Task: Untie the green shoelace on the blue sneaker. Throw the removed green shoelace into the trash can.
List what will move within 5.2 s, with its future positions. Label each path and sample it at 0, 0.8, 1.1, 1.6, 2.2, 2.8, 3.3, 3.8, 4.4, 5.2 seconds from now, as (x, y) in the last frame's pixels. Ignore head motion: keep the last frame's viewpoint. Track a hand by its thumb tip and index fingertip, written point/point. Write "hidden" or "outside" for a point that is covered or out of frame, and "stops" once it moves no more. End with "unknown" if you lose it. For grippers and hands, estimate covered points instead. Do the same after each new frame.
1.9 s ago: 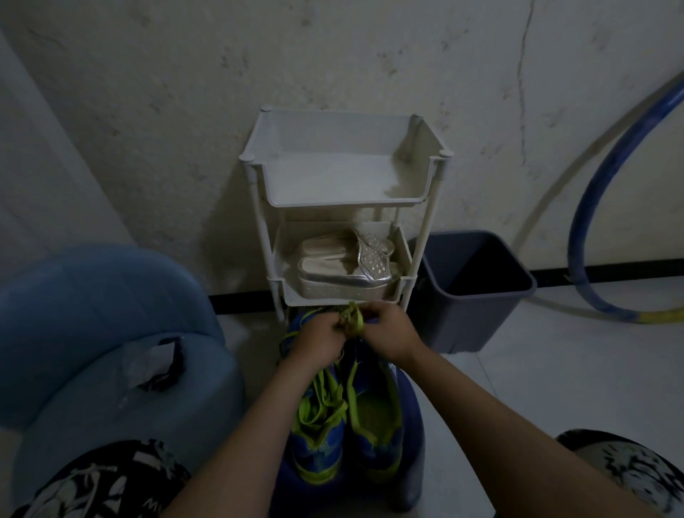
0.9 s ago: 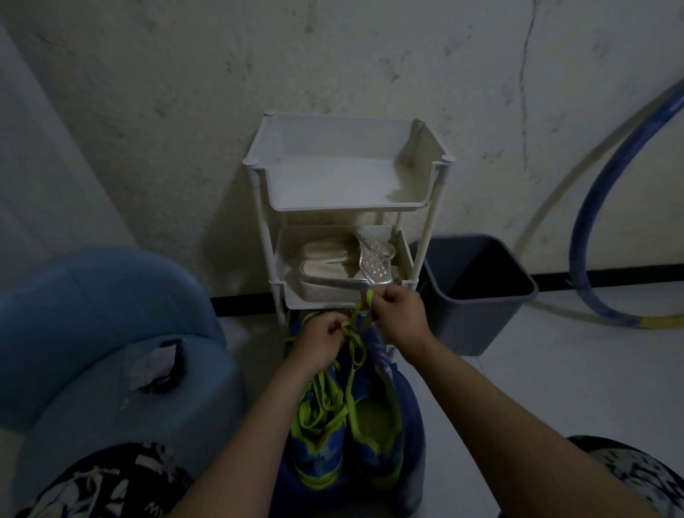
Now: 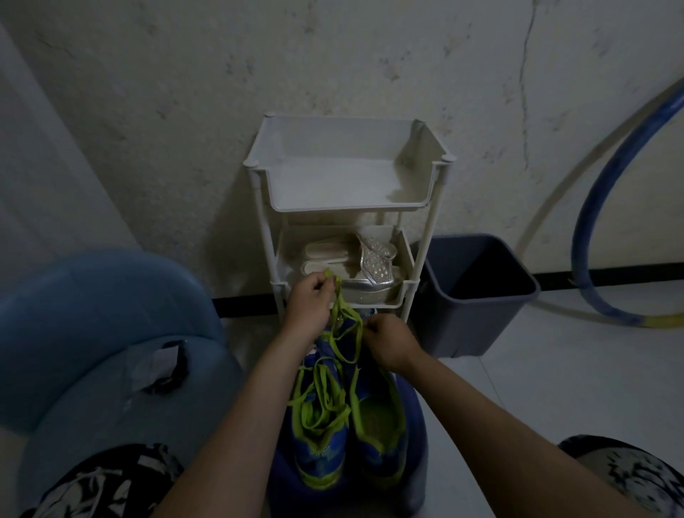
green shoelace: (341, 313) (352, 293) (330, 268) (331, 348) (308, 321) (363, 302) (365, 317) (422, 324) (493, 258) hidden
green shoelace: (320, 399) (320, 399) (320, 399) (320, 399) (311, 348) (329, 323) (366, 324) (424, 330) (500, 258) hidden
left hand: (331, 278)/(338, 292) (353, 266)/(354, 281) (291, 235)/(307, 233) (325, 353)/(328, 360) (305, 319)/(316, 313) (343, 309)/(334, 285) (367, 322)/(364, 310) (425, 342)/(427, 329) (495, 259)/(490, 267) (464, 274)/(459, 262)
right hand: (363, 330)/(363, 344) (349, 322)/(337, 289) (358, 311)/(351, 320) (346, 336)/(328, 340) (316, 377)/(312, 325) (373, 292)/(353, 295) (380, 328)/(347, 306) (437, 308)/(431, 306) (494, 273)/(491, 270) (468, 279)/(464, 273)

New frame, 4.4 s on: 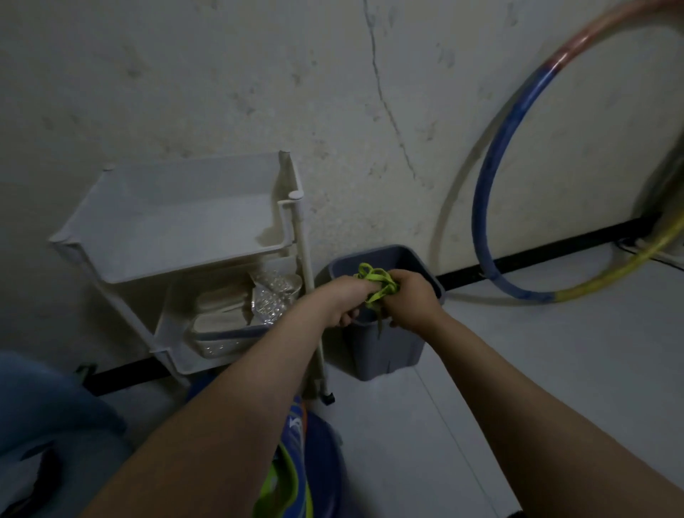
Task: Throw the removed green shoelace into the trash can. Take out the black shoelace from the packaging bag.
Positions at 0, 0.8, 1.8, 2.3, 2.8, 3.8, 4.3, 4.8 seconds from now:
clear plastic packaging bag: (21, 481) hidden hidden (22, 485) (64, 435) (219, 402) (214, 405) (208, 414)
black shoelace: (43, 486) hidden hidden (32, 487) (81, 452) (215, 430) (211, 430) (202, 436)
left hand: (378, 284)/(373, 294) (366, 296)/(363, 283) (17, 469)/(29, 448) outside (3, 452)/(8, 456) (202, 385)/(207, 384) (193, 383)/(200, 389) (191, 380)/(191, 388)
right hand: (380, 297)/(378, 294) (373, 300)/(371, 293) (55, 474)/(55, 463) outside/(11, 503) (74, 443)/(73, 433) (197, 381)/(206, 392) (200, 391)/(201, 397) (175, 404)/(193, 410)

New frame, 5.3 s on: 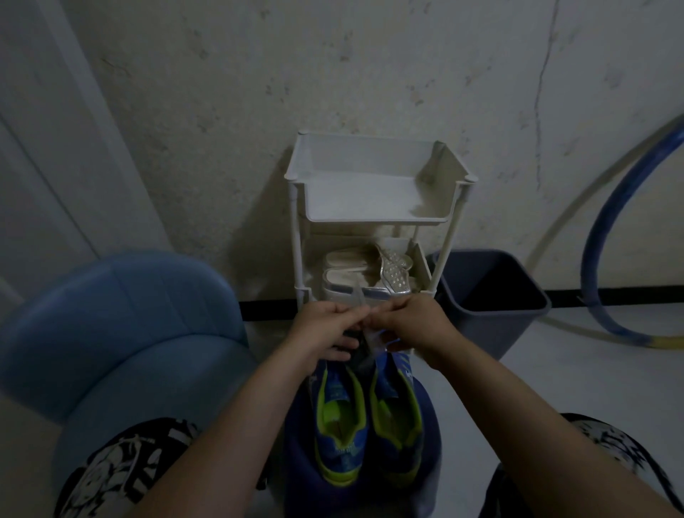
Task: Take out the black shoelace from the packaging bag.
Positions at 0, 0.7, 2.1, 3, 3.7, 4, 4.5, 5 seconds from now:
clear plastic packaging bag: (366, 335) (364, 333) (366, 333) (372, 319) (338, 311) (363, 328) (331, 328) (368, 327)
black shoelace: (361, 354) (360, 361) (364, 349) (353, 318) (371, 307) (390, 320) (402, 366) (396, 407)
black shoelace: hidden hidden hidden hidden (376, 305) (393, 320) (404, 374) (396, 412)
left hand: (369, 303)/(364, 314) (361, 307)/(370, 313) (347, 315)/(355, 325) (347, 307)/(348, 303) (310, 294)/(319, 292) (341, 308)/(360, 305) (303, 284)/(305, 284) (347, 287)/(359, 276)
right hand: (365, 316)/(368, 320) (362, 317)/(357, 324) (387, 312)/(381, 301) (378, 306)/(373, 311) (377, 310)/(377, 310) (386, 319)/(378, 309) (407, 359)/(406, 365) (397, 351)/(390, 289)

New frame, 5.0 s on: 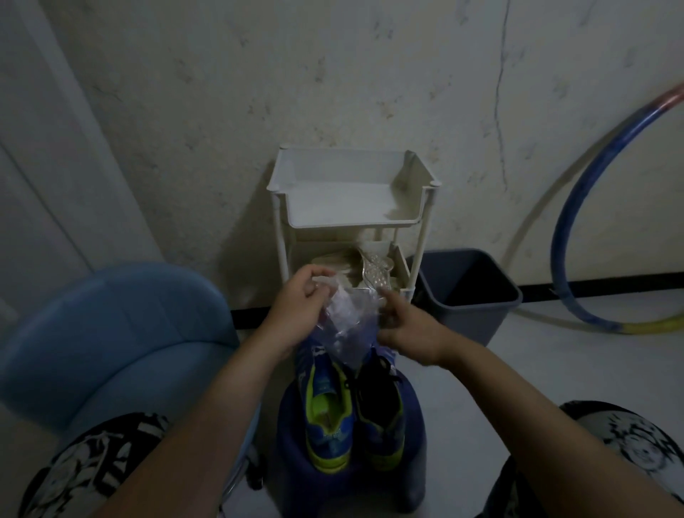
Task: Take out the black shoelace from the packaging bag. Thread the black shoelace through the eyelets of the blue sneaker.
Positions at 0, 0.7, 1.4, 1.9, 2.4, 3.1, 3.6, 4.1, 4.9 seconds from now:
clear plastic packaging bag: (347, 320) (476, 291) hidden hidden hidden hidden hidden hidden hidden
black shoelace: (377, 392) (377, 392) (377, 392) (377, 392) (374, 383) (372, 310) (355, 317) (360, 317) (334, 311)
left hand: (327, 285)/(337, 274) (478, 298)/(473, 291) (454, 293)/(451, 289) (383, 314)/(389, 317) (371, 374)/(371, 358) (356, 306)/(373, 306) (313, 309)/(317, 326) (365, 320)/(362, 337) (256, 269)/(256, 287)
right hand: (375, 341)/(368, 286) (467, 297)/(472, 291) (459, 295)/(459, 288) (392, 334)/(386, 327) (379, 361)/(378, 357) (372, 304)/(373, 306) (387, 315)/(390, 322) (360, 317)/(359, 299) (386, 306)/(383, 314)

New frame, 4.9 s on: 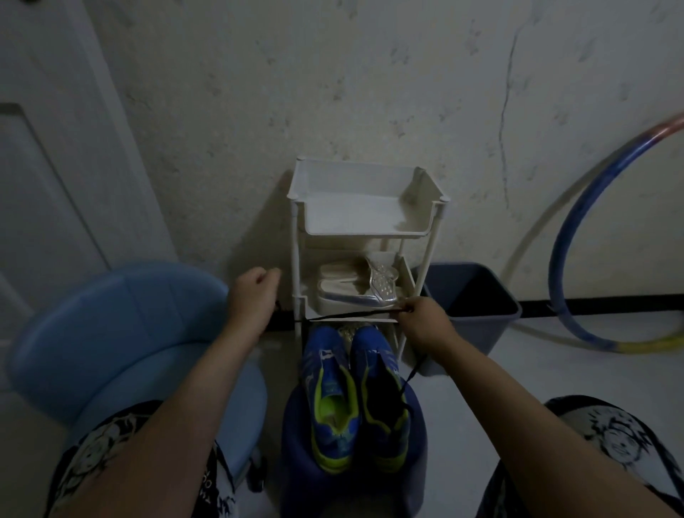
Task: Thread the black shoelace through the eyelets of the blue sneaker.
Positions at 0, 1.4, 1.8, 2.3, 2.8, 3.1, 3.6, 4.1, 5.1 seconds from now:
black shoelace: (347, 314) (349, 344) (335, 309) (307, 292) (353, 295) (373, 323) (345, 308) (330, 326) (336, 351)
left hand: (274, 271)/(274, 288) (358, 324)/(368, 322) (314, 276)/(310, 297) (275, 257)/(284, 277) (331, 261)/(338, 273) (326, 316)/(325, 295) (342, 313)/(346, 319) (332, 327)/(330, 337) (332, 354)/(330, 351)
right hand: (395, 312)/(392, 320) (344, 341)/(347, 356) (361, 360)/(365, 373) (365, 352)/(361, 365) (396, 307)/(392, 320) (377, 325)/(375, 339) (341, 299)/(342, 318) (333, 330)/(328, 326) (344, 334)/(351, 338)

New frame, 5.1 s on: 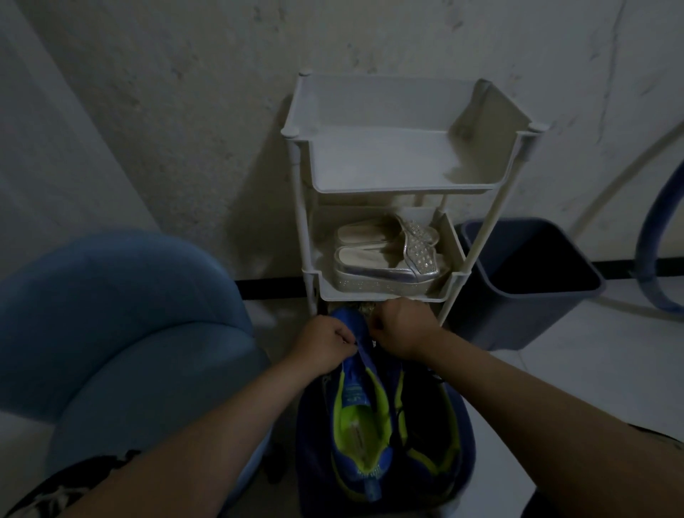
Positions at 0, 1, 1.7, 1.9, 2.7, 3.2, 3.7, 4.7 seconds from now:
black shoelace: (360, 343) (361, 339) (342, 336) (324, 315) (351, 295) (336, 304) (315, 292) (297, 290)
left hand: (356, 347)/(353, 343) (353, 343)/(356, 342) (330, 333)/(333, 335) (291, 308)/(294, 311) (335, 316)/(340, 325) (361, 357)/(346, 335) (323, 309)/(333, 323) (281, 251)/(302, 251)
right hand: (371, 323)/(379, 327) (365, 335)/(375, 331) (350, 357)/(361, 328) (359, 356)/(351, 320) (348, 271)/(342, 296) (307, 239)/(285, 248) (328, 315)/(317, 310) (306, 322)/(303, 318)

